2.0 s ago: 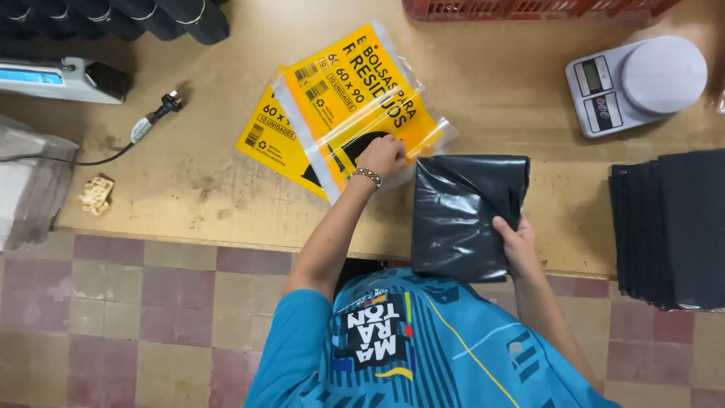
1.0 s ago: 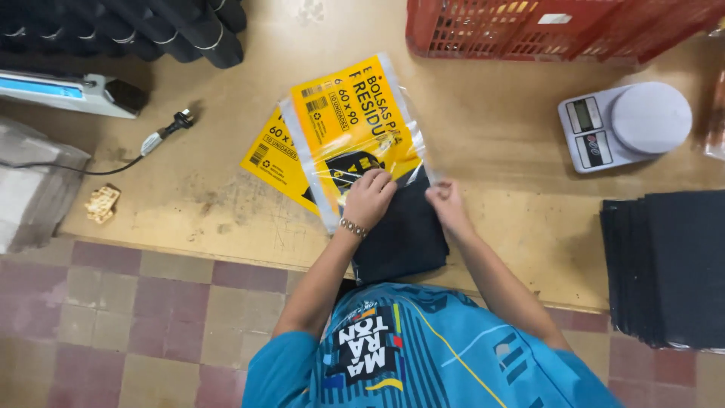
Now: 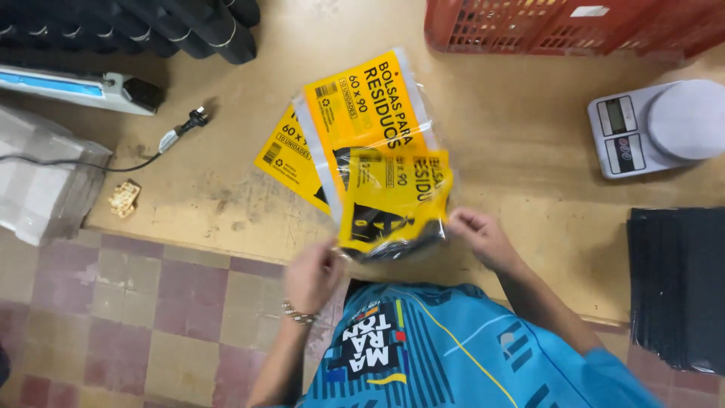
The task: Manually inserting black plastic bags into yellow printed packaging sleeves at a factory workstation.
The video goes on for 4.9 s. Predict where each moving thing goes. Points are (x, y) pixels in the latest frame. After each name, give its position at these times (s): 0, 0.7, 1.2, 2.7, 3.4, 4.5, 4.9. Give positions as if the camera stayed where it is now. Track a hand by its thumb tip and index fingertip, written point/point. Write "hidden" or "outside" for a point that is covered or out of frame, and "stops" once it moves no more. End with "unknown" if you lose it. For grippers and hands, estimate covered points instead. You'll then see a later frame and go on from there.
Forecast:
folded black plastic bags: hidden hidden hidden (489, 243) (409, 235) (387, 239) hidden
yellow printed packaging sleeve: (394, 202) (225, 188) (249, 223) stops
yellow printed packaging sleeve: (365, 113) (365, 113) (362, 144) (373, 136) (367, 137) (394, 212) (376, 224)
stack of yellow packaging sleeves: (368, 127) (368, 127) (368, 127) (368, 127) (368, 127) (392, 173) (395, 180)
left hand: (336, 258)/(337, 238) (197, 228)/(212, 230) (341, 232)/(340, 217) (404, 191)/(401, 190) (402, 186)/(400, 184) (385, 284)/(372, 240) (317, 266)/(320, 254)

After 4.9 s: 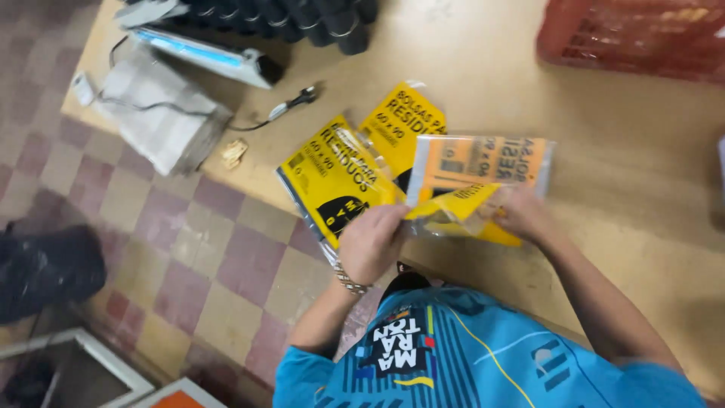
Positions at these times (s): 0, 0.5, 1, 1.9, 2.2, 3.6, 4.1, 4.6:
yellow printed packaging sleeve: (455, 211) (317, 151) (337, 174) (342, 179) stops
yellow printed packaging sleeve: hidden hidden hidden (487, 186) (480, 145) (498, 137) (487, 129) (497, 138)
stack of yellow packaging sleeves: (481, 176) (477, 187) (477, 179) (484, 180) (476, 145) (500, 138) (489, 130) (503, 140)
cracker piece: hidden hidden hidden (238, 145) (232, 141) outside hidden hidden
left hand: (403, 222)/(410, 210) (304, 178)/(303, 177) (340, 186)/(332, 177) (233, 150)/(225, 147) (232, 144)/(230, 145) (483, 217)/(495, 184) (507, 190)/(503, 160) (554, 205)/(555, 184)
right hand: (490, 214)/(488, 201) (483, 206)/(485, 154) (494, 193)/(489, 157) (502, 160)/(501, 159) (513, 78)/(523, 54) outside outside outside

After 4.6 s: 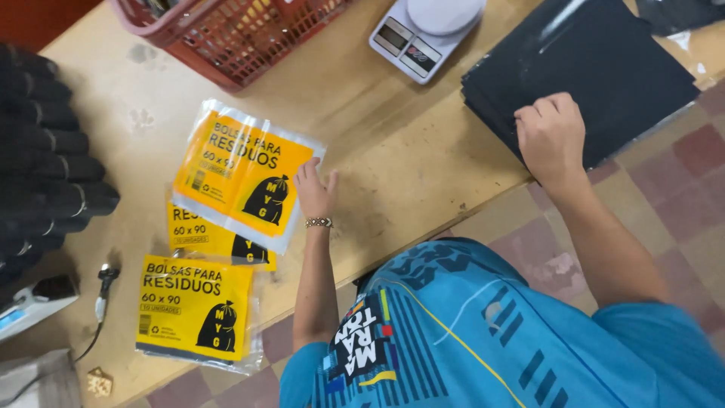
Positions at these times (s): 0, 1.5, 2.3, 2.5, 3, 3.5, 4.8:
folded black plastic bags: (583, 79) (403, 189) (351, 187) (281, 161) (354, 111) (383, 197) (341, 228)
yellow printed packaging sleeve: (247, 172) (228, 182) (183, 135) (183, 168) (233, 180) (242, 170) (276, 161)
left hand: (335, 172)/(319, 160) (311, 189)/(308, 179) (194, 164)/(198, 165) (227, 183)/(226, 183) (309, 210)/(295, 202) (303, 187)/(304, 189) (284, 241)/(272, 240)
right hand: (519, 116)/(522, 115) (432, 185)/(439, 144) (369, 175)/(362, 164) (288, 148)/(289, 141) (377, 121)/(386, 122) (409, 192)/(414, 189) (361, 192)/(374, 194)

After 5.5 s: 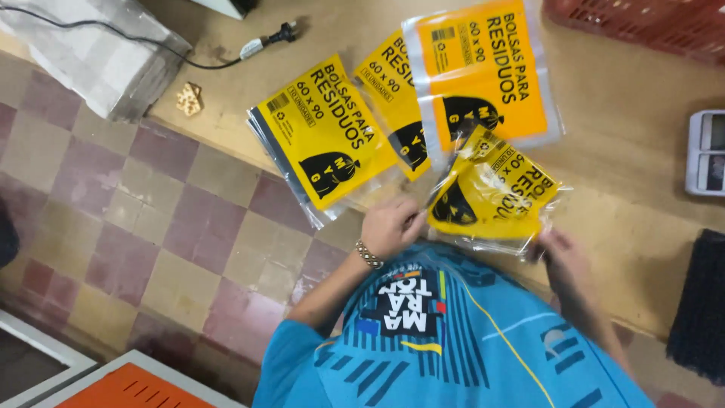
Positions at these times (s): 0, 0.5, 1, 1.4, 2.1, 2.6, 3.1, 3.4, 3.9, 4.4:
folded black plastic bags: hidden hidden outside (612, 239) (549, 233) (572, 233) (542, 216) (523, 206) (490, 198) (485, 254)
yellow printed packaging sleeve: (494, 190) (362, 125) (328, 123) stops
yellow printed packaging sleeve: (481, 74) (481, 74) (481, 74) (498, 76) (510, 52) (490, 60) (477, 89) (491, 92) (488, 92) (489, 185)
left hand: (427, 217)/(415, 220) (292, 128)/(308, 127) (359, 180)/(339, 159) (469, 154)/(474, 145) (494, 58)/(490, 56) (490, 132)/(491, 128) (488, 146)/(483, 147) (495, 153)/(490, 146) (456, 154)/(458, 143) (429, 246)/(430, 239)
right hand: (540, 237)/(536, 239) (621, 209)/(648, 188) outside (567, 246)/(569, 239) (579, 246)/(608, 244) (604, 243)/(600, 247) (577, 231)/(579, 235) (555, 217)/(553, 224) (540, 132)/(541, 136) (527, 249)/(526, 249)

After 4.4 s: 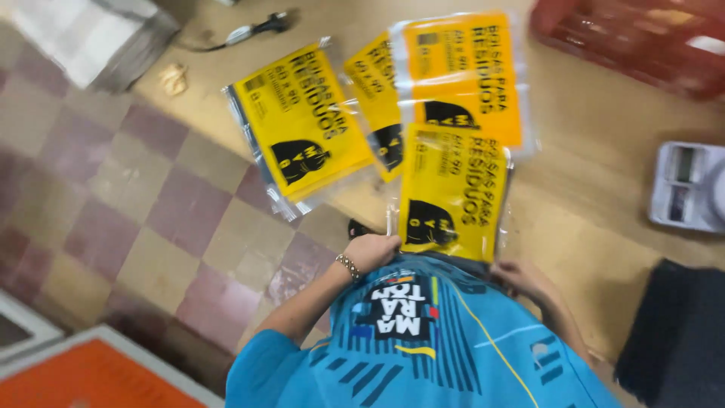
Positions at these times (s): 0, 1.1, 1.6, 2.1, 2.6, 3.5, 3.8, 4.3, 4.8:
folded black plastic bags: hidden (692, 325) (528, 251) (518, 248) (517, 255) (496, 219) (465, 207) (458, 203) (443, 254)
yellow printed packaging sleeve: (451, 195) (308, 125) (321, 133) stops
yellow printed packaging sleeve: (459, 77) (459, 77) (472, 93) (475, 87) (539, 44) (477, 91) (469, 94) (465, 94) (465, 201)
stack of yellow packaging sleeves: (459, 79) (459, 79) (459, 79) (459, 79) (459, 79) (459, 79) (459, 79) (459, 79) (483, 135)
left hand: (394, 250)/(396, 243) (352, 183)/(334, 160) (451, 157)/(452, 149) (454, 148)/(455, 142) (471, 51)/(467, 62) (478, 172)/(471, 156) (463, 165)/(463, 160) (406, 164)/(405, 156) (394, 249)/(398, 241)
right hand: (487, 262)/(488, 262) (699, 314)/(705, 312) (491, 251)/(498, 243) (527, 254)/(558, 245) (539, 260)/(539, 242) (518, 227)/(524, 225) (496, 185)/(508, 179) (509, 158)/(506, 161) (490, 263)/(491, 269)

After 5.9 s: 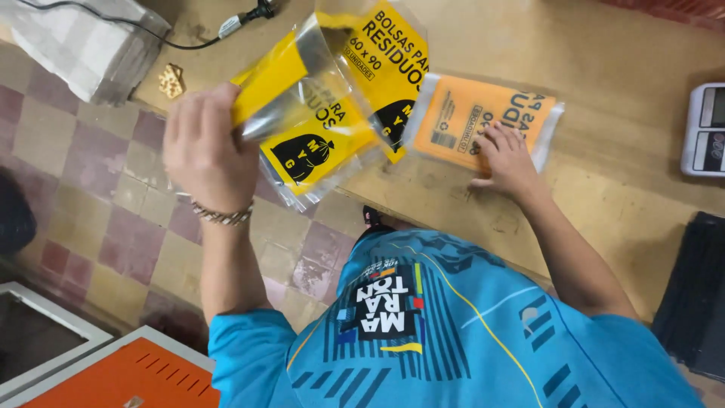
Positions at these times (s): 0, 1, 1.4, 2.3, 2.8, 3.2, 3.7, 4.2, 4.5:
folded black plastic bags: hidden hidden outside (609, 237) (586, 246) (612, 230) (557, 211) (525, 203) (525, 203)
yellow printed packaging sleeve: (297, 79) (297, 116) stops
yellow printed packaging sleeve: hidden (484, 137) (488, 95) (479, 80) (480, 77) (485, 76) (488, 74) (477, 67) (479, 140)
stack of yellow packaging sleeves: (485, 122) (501, 125) (507, 89) (502, 77) stops
left hand: (244, 109)/(244, 92) (451, 129)/(448, 125) (448, 38)/(435, 43) (481, 145)/(478, 136) (489, 142)/(485, 141) (499, 143)/(493, 144) (509, 151)/(505, 136) (429, 149)/(427, 137) (427, 209)/(427, 203)
right hand: (469, 182)/(476, 135) (516, 119)/(525, 107) (709, 276)/outside (547, 230)/(576, 213) (573, 235)/(591, 245) (606, 236)/(608, 231) (532, 204)/(531, 197) (542, 123)/(540, 128) (532, 193)/(535, 206)

